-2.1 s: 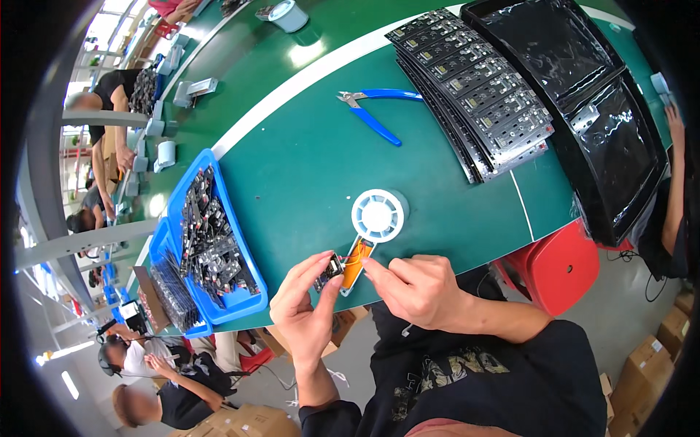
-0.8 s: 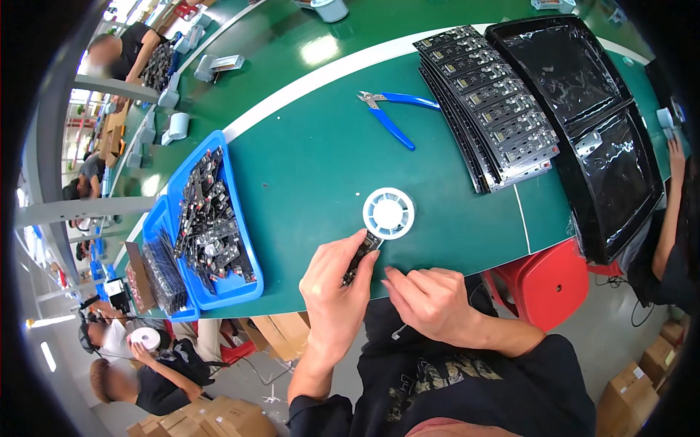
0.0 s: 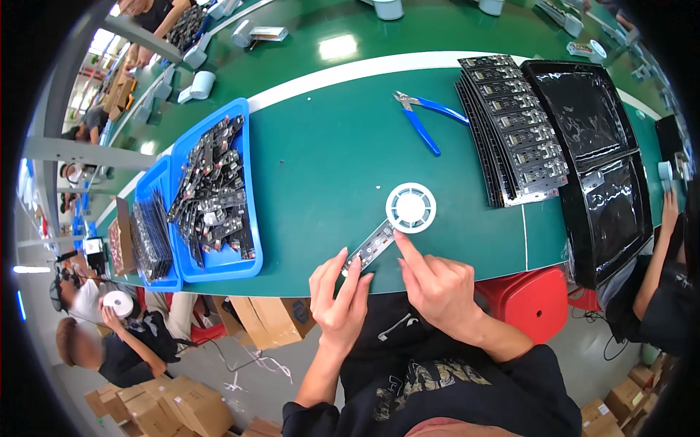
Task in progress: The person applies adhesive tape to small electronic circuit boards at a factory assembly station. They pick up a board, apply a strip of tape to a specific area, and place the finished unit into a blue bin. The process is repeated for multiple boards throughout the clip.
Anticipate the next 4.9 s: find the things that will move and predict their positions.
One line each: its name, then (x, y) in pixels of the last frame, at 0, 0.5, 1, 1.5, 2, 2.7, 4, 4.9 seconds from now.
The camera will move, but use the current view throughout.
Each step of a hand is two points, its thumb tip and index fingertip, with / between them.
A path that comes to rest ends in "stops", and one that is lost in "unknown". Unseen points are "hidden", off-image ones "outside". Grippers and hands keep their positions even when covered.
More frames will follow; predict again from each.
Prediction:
pale blue handheld fan housing: (394, 225) (391, 220) (332, 25) (363, 24) stops
small black circuit board: (370, 248) (362, 242) (315, 31) (344, 34) stops
pale blue handheld fan housing: (257, 35) (257, 35) (257, 35) (257, 35) (257, 32) (256, 44) (385, 218) (374, 219)
left hand: (361, 274)/(356, 260) (346, 262)/(345, 253) (314, 47)/(308, 39) (274, 34)/(266, 46) (277, 28)/(256, 45) (226, 93)/(228, 80) (349, 226)/(347, 207) (352, 226)/(346, 213)
right hand: (408, 264)/(398, 231) (413, 266)/(404, 257) (408, 268)/(400, 256) (404, 274)/(394, 257) (393, 276)/(384, 255) (381, 274)/(380, 252) (404, 262)/(404, 253) (385, 229)/(380, 218)

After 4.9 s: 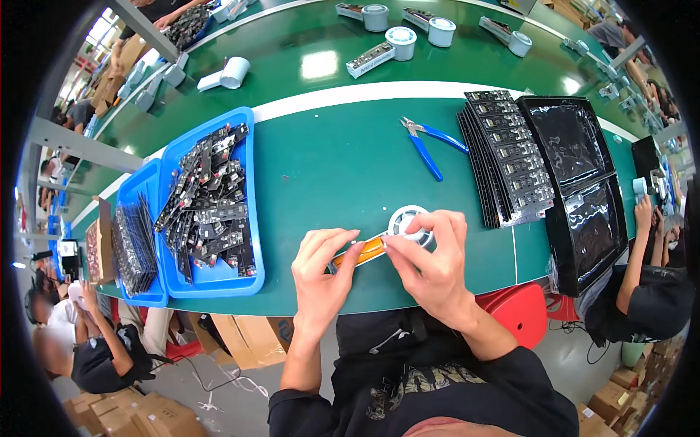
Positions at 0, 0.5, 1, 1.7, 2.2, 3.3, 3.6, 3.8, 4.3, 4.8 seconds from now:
left hand: (356, 245)/(353, 232) (360, 270)/(351, 255) (364, 264)/(359, 249) (212, 209)/(204, 204) (234, 225)/(236, 204) (338, 276)/(338, 250) (346, 272)/(347, 248) (347, 270)/(348, 247) (348, 270)/(347, 248) (349, 272)/(350, 253)
right hand: (391, 248)/(389, 238) (389, 267)/(382, 252) (386, 263)/(377, 252) (386, 260)/(377, 253) (387, 261)/(378, 255) (379, 280)/(375, 261) (376, 277)/(369, 257) (372, 275)/(367, 256) (368, 275)/(368, 253) (367, 276)/(370, 259)

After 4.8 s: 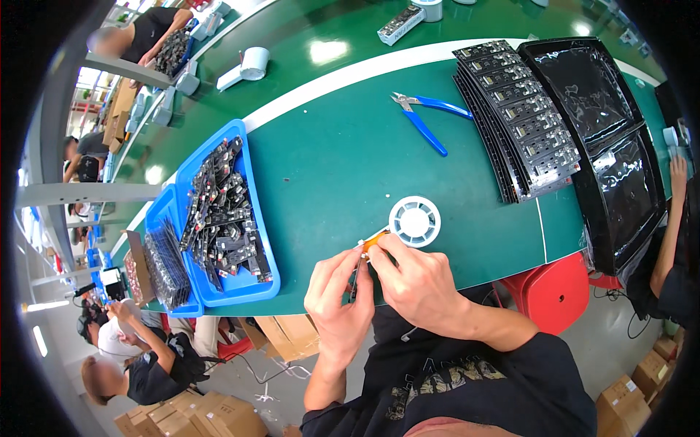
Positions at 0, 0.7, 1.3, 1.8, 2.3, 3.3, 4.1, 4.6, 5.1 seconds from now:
small black circuit board: (355, 279) (354, 275) (361, 269) (357, 265) (347, 254) (359, 257) (363, 268) stops
left hand: (361, 266)/(357, 249) (361, 263)/(357, 245) (367, 262)/(363, 247) (367, 258)/(360, 238) (357, 249)/(349, 232) (366, 251)/(361, 230) (370, 253)/(365, 235) (371, 255)/(369, 236) (373, 252)/(370, 231)
right hand: (379, 269)/(379, 252) (384, 268)/(379, 247) (387, 260)/(380, 247) (391, 264)/(382, 244) (373, 251)/(371, 235) (393, 249)/(390, 234) (391, 251)/(383, 238) (387, 258)/(386, 237) (391, 250)/(386, 235)

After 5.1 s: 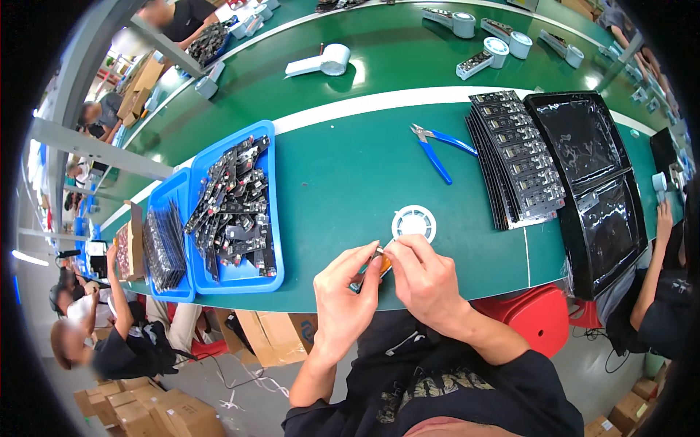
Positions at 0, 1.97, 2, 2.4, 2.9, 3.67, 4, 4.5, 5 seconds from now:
pale blue handheld fan housing: (400, 241) (423, 210) (419, 210) (428, 191) hidden hidden hidden hidden hidden
left hand: (377, 259)/(377, 240) (419, 246)/(407, 234) (420, 247)/(406, 234) (428, 236)/(437, 234) (435, 249)/(425, 249) (404, 251)/(405, 254) (396, 254)/(401, 255) (394, 248)/(395, 243) (396, 238)/(398, 230)
right hand: (393, 260)/(392, 245) (418, 235)/(415, 219) (418, 236)/(414, 221) (427, 231)/(434, 214) (416, 246)/(426, 224) (409, 242)/(424, 209) (404, 238)/(419, 200) (390, 241)/(407, 193) (409, 243)/(439, 188)

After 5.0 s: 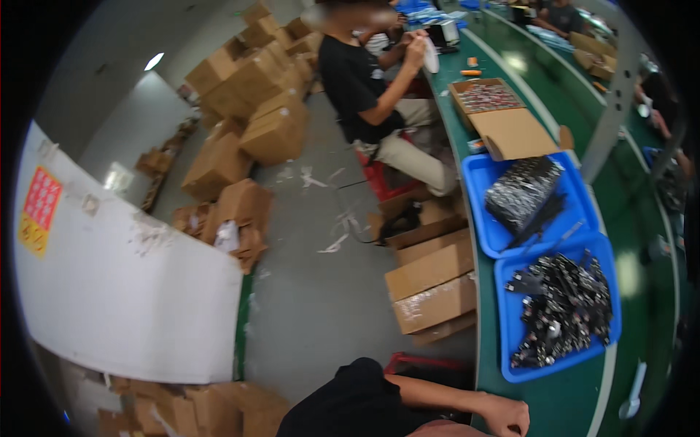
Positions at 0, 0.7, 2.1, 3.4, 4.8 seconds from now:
pale blue handheld fan housing: (633, 397) (633, 397) (633, 397) (633, 397) outside
left hand: outside/(517, 436) (520, 433)/(522, 429) (489, 432)/(508, 432) (489, 424)/(505, 419) (627, 392)/(640, 375)

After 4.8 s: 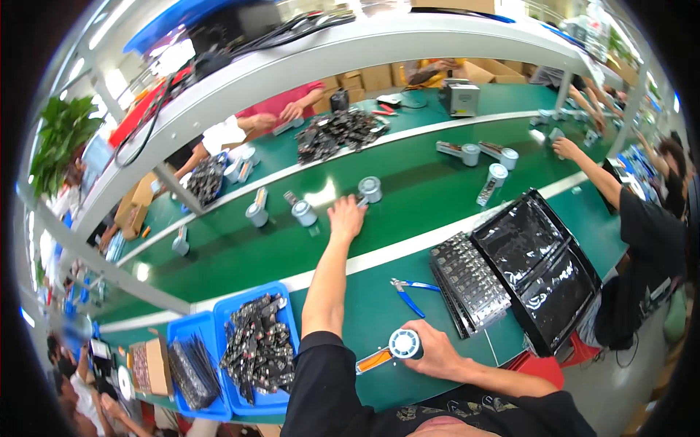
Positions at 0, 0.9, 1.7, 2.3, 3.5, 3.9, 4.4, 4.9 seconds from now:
pale blue handheld fan housing: (366, 194) (378, 203) stops
small black circuit board: hidden (266, 309) (234, 299) (340, 362) (343, 371) (359, 370) stops
small black circuit board: hidden hidden (261, 288) (308, 270) stops
left hand: (366, 208)/(351, 197) (272, 315)/(271, 303) (214, 291)/(212, 281) (344, 358)/(335, 344) (349, 367)/(344, 352) (368, 364)/(361, 353) (374, 359)/(360, 350) (370, 364)/(355, 353)
right hand: (405, 356)/(404, 327) (391, 356)/(391, 324) (395, 357)/(391, 330) (398, 357)/(395, 352) (389, 366)/(381, 361) (388, 361)/(381, 355) (388, 362)/(383, 357) (382, 366)/(378, 359)

